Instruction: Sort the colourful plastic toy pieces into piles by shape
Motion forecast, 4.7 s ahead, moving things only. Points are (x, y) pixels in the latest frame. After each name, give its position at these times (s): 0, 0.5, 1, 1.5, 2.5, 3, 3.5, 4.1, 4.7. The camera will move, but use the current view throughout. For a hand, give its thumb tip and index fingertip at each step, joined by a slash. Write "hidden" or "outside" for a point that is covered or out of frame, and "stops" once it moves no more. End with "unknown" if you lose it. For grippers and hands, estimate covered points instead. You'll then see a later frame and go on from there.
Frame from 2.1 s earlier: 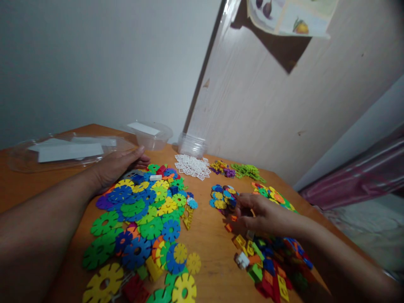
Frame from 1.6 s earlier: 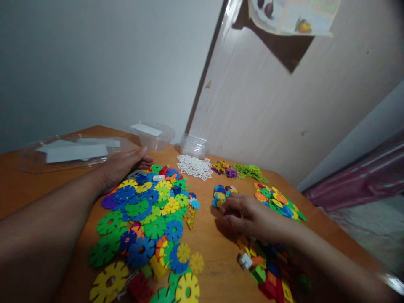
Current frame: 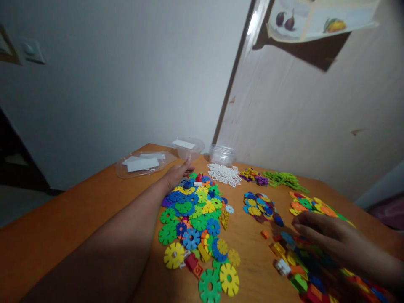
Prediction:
yellow lattice piece: (225, 219) (225, 219) (225, 219) (224, 217) (255, 185) (259, 177) hidden hidden hidden

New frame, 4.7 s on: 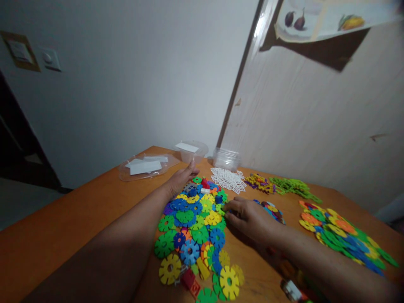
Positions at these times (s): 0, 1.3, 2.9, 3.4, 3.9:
grey lattice piece: (189, 187) (190, 185) (294, 183) (287, 185) (285, 187)
left hand: (194, 161)/(201, 171) (182, 155)/(193, 163) (184, 158)/(195, 168) stops
right hand: (229, 215)/(225, 217) (187, 193)/(195, 188) (295, 178)/(298, 178) (289, 179)/(292, 177) (282, 173)/(283, 173)

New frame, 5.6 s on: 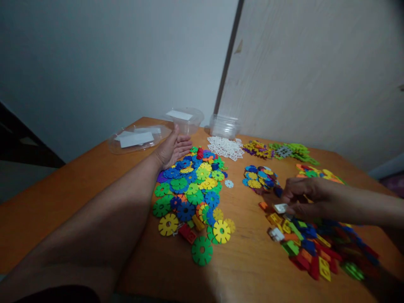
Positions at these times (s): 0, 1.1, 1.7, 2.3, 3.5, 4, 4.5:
small red brick: (199, 157) hidden (212, 154) (285, 216) hidden hidden hidden
red brick: (201, 151) (201, 151) (201, 151) (201, 151) (200, 154) (243, 159) (267, 178)

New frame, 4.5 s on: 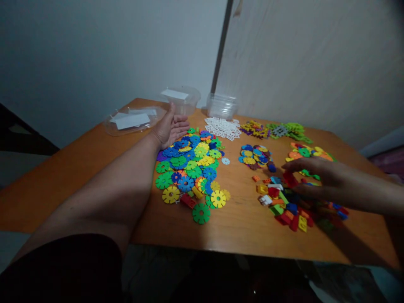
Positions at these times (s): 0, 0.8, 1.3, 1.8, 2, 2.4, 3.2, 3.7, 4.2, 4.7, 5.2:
red brick: (260, 154) (296, 182) (307, 186) hidden hidden hidden hidden (308, 190) stops
lime green flower disc: hidden hidden hidden (214, 154) (214, 154) (214, 154) (213, 153) (270, 131) (315, 154) hidden hidden

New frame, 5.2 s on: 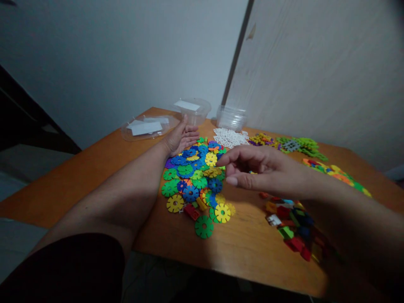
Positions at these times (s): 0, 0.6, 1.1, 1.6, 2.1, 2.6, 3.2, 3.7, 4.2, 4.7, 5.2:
yellow flower disc: (211, 159) (211, 159) (209, 159) (229, 153) (306, 145) hidden hidden hidden hidden hidden hidden
small yellow disc: hidden hidden hidden hidden hidden hidden hidden (227, 170) (232, 156) (229, 155) (232, 156)
left hand: (182, 113)/(199, 126) (182, 114)/(197, 127) (182, 115)/(198, 127) (183, 115)/(198, 127) (182, 114)/(199, 127) (182, 115)/(199, 127) (183, 114)/(198, 127) (184, 116)/(197, 129) (184, 115)/(196, 127) (195, 124)/(203, 135) (194, 124)/(201, 135)
right hand: (228, 182)/(220, 171) (225, 167)/(216, 161) (215, 166)/(209, 162) (236, 153)/(237, 159) (314, 142)/(311, 151) (326, 163)/(333, 171) (227, 177)/(225, 177) (229, 174)/(227, 174) (232, 161)/(227, 157) (230, 159)/(225, 155) (233, 160)/(228, 156)

